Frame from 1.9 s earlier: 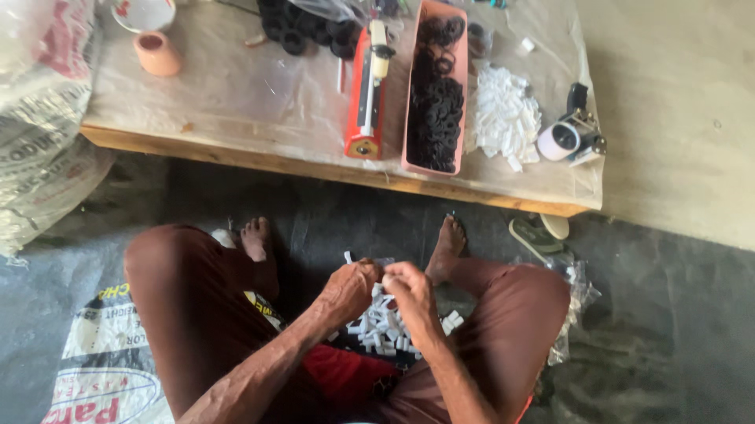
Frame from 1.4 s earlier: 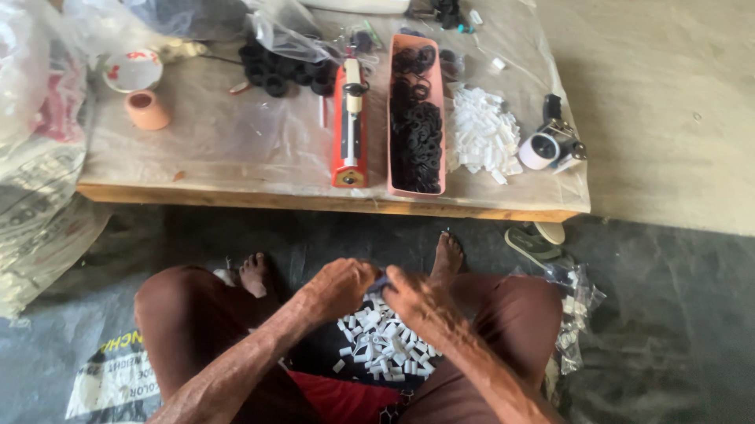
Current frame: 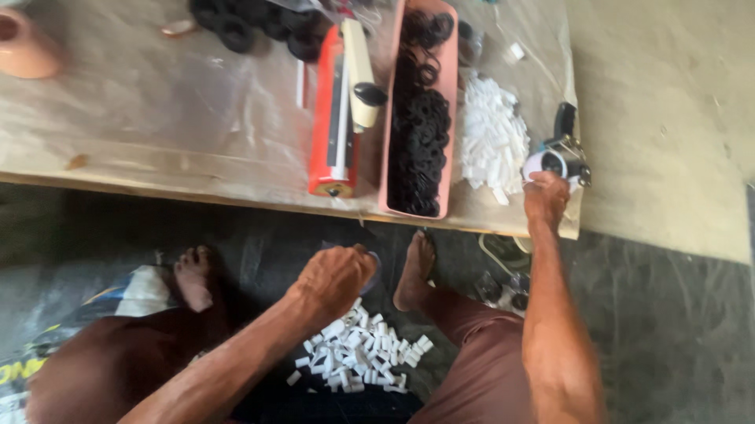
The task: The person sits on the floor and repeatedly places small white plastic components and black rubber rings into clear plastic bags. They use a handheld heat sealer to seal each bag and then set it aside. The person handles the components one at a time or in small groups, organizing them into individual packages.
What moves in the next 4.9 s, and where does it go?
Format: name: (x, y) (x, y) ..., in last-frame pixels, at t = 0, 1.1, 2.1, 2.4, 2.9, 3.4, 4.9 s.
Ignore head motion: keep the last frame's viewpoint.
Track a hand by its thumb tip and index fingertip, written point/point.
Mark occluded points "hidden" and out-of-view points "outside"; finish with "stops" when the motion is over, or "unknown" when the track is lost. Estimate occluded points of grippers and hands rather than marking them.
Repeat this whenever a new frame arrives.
handful of white plastic components: hidden (521, 199) (508, 186) (504, 189) (514, 181) (421, 290) hidden
left hand: (352, 272)/(359, 271) (351, 276)/(360, 271) (356, 277)/(369, 262) (359, 283)/(375, 255) (359, 270)/(369, 258) (350, 278)/(357, 266) (336, 287)/(346, 281)
right hand: (523, 185)/(527, 174) (519, 183)/(521, 177) (503, 169)/(506, 169) (508, 175)/(510, 174) (521, 167)/(513, 161) (429, 281)/(421, 264) (365, 298)/(354, 287)

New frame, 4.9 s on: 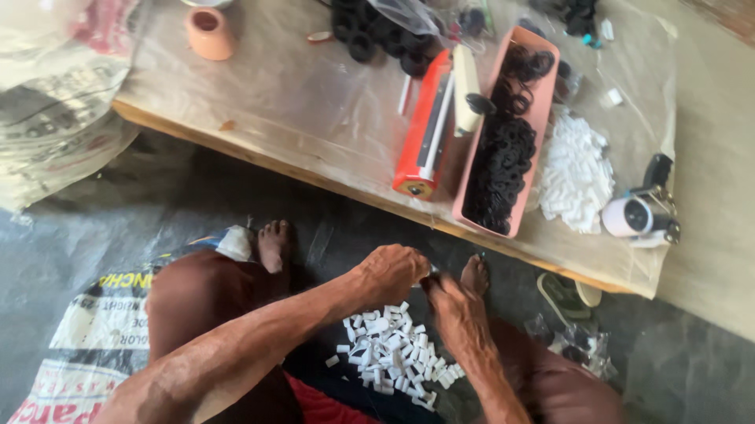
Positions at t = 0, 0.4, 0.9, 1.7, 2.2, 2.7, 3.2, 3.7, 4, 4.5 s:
clear plastic bag: (429, 273) (422, 284) (382, 250) (386, 242) (426, 289) (419, 330) (416, 329) (382, 300) (397, 297) (418, 310)
black rubber ring: hidden hidden hidden (388, 35) (515, 291) (444, 356) (419, 342) (382, 297) hidden hidden
left hand: (406, 279)/(415, 276) (411, 270)/(414, 268) (417, 281)/(420, 278) (431, 277)/(431, 277) (411, 280)/(427, 273) (402, 323)/(421, 310) (390, 324)/(405, 310) (361, 299)/(377, 273) (366, 311)/(385, 280) (387, 326)/(410, 299)
right hand: (431, 294)/(423, 282) (434, 297)/(424, 287) (423, 169)/(424, 162) (381, 51)/(387, 30) (516, 305)/(514, 281) (466, 373)/(449, 334) (417, 358)/(420, 322) (393, 325)/(403, 313) (394, 341)/(404, 335) (424, 345)/(422, 321)

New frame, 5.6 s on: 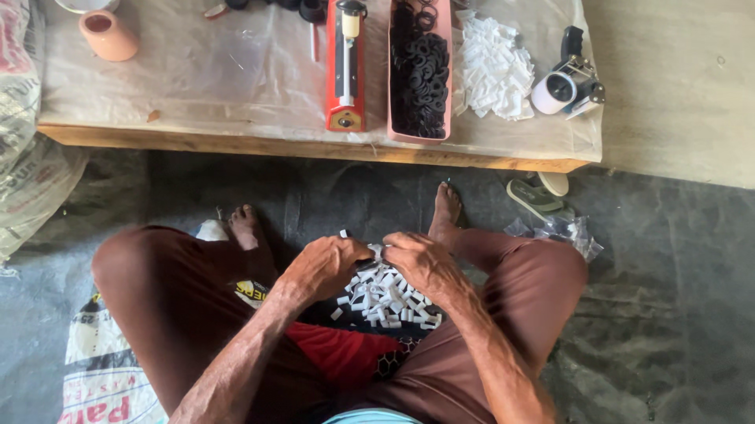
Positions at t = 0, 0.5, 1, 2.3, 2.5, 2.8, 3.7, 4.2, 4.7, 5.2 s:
clear plastic bag: (374, 254) (376, 248) (380, 238) (367, 217) (365, 220) (371, 224) (373, 230) (384, 268) (397, 232) (411, 232)
handful of white plastic components: hidden hidden hidden (391, 233) (385, 238) hidden hidden hidden hidden (399, 256)
black rubber ring: hidden (373, 248) (375, 240) (366, 236) (358, 234) (363, 232) (370, 233) (384, 235) (398, 237) (409, 231)
left hand: (352, 263)/(365, 257) (360, 260)/(358, 252) (361, 245)/(360, 239) (333, 208)/(330, 198) (331, 208)/(325, 187) (343, 219)/(339, 196) (351, 216)/(350, 211) (375, 264)/(382, 258) (362, 219)/(347, 199) (392, 243)/(392, 219)
right hand: (392, 259)/(387, 255) (403, 252)/(396, 245) (407, 241)/(400, 234) (398, 226)/(396, 228) (395, 234)/(391, 234) (394, 236)/(394, 222) (400, 234)/(401, 235) (368, 269)/(380, 238) (415, 218)/(414, 216) (451, 204)/(442, 216)

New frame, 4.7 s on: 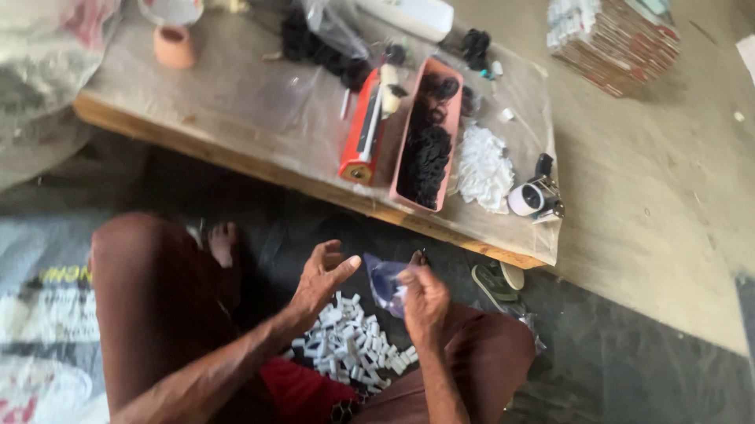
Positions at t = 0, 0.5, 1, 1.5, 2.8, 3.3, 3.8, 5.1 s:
clear plastic bag: (387, 284) (399, 286) (387, 229) (379, 163) (370, 140) (373, 135) (367, 135) (365, 146)
handful of white plastic components: hidden (385, 307) (365, 243) (359, 167) (366, 149) hidden hidden hidden
black rubber ring: (387, 289) (398, 285) (384, 224) (373, 156) (371, 133) (375, 128) hidden (370, 146)
red heat sealer with cream lever: (370, 124) (370, 124) (370, 124) (370, 124) (370, 132) (371, 129) (369, 140) (376, 146)
left hand: (358, 267)/(343, 249) (384, 291)/(384, 272) (375, 227)/(367, 211) (364, 151)/(352, 140) (369, 132)/(354, 128) (372, 130)/(353, 123) (375, 134)/(356, 128) (369, 147)/(352, 137)
right hand: (406, 274)/(403, 273) (436, 268)/(427, 278) (423, 221)/(417, 234) (414, 156)/(410, 162) (377, 117)/(398, 100) (377, 120)/(405, 101) (377, 125)/(404, 106) (396, 99)/(417, 78)

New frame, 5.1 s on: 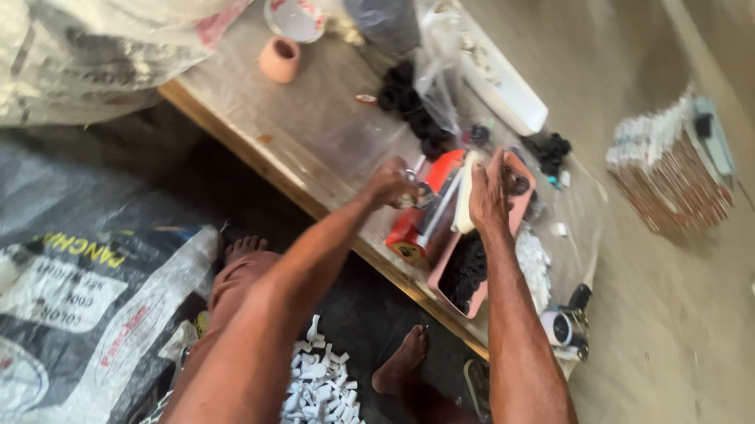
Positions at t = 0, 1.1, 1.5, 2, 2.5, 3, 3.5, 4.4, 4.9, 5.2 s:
clear plastic bag: (418, 190) (405, 331) (408, 327) (410, 327) (414, 329) (412, 334) (415, 334) (398, 376) (398, 353) (395, 352)
handful of white plastic components: hidden (379, 336) (382, 337) (385, 334) (388, 338) (389, 344) (390, 343) (384, 365) (380, 378) (377, 375)
black rubber ring: (422, 192) (406, 326) (411, 325) (412, 327) (416, 326) (416, 335) (414, 337) (396, 352) (385, 362) (383, 356)
left hand: (421, 193)/(408, 174) (402, 330)/(401, 288) (407, 330)/(404, 288) (409, 332)/(409, 290) (413, 333)/(410, 290) (414, 341)/(414, 295) (415, 339)/(416, 297) (401, 374)/(413, 334) (404, 347)/(397, 344) (399, 337)/(396, 337)
right hand: (475, 166)/(502, 151) (423, 352)/(425, 346) (436, 345)/(430, 345) (428, 344)/(425, 342) (436, 348)/(434, 344) (446, 343)/(447, 338) (456, 343)/(451, 336) (418, 363)/(421, 354) (410, 364)/(411, 357) (412, 352)/(410, 353)

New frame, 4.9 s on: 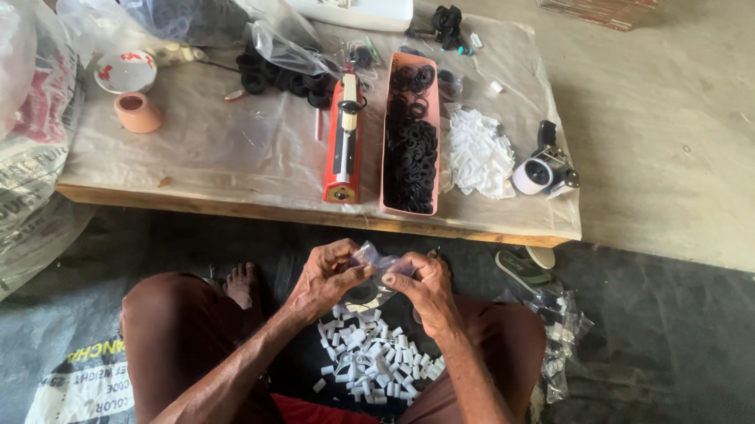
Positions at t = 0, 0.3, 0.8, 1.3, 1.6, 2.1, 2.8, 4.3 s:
clear plastic bag: (370, 277) (372, 279) (349, 278) (468, 237) (558, 320) hidden hidden hidden
handful of white plastic components: (366, 304) (367, 304) (358, 297) (456, 256) (543, 325) hidden hidden hidden
black rubber ring: (363, 290) (364, 286) (347, 282) (478, 244) (561, 315) hidden hidden hidden
clear plastic bag: hidden hidden hidden hidden hidden hidden (280, 155) (320, 178)
left hand: (370, 269)/(365, 270) (366, 265)/(366, 266) (347, 252)/(343, 256) (336, 228)/(334, 234) (341, 232)/(341, 236) (269, 199)/(277, 198) (276, 154)/(268, 149) (285, 152)/(294, 156)
right hand: (385, 279)/(388, 275) (386, 270)/(390, 272) (363, 268)/(363, 265) (503, 260)/(498, 250) (592, 333)/(584, 333) (610, 335)/(606, 330) (360, 276)/(357, 261) (370, 194)/(365, 180)

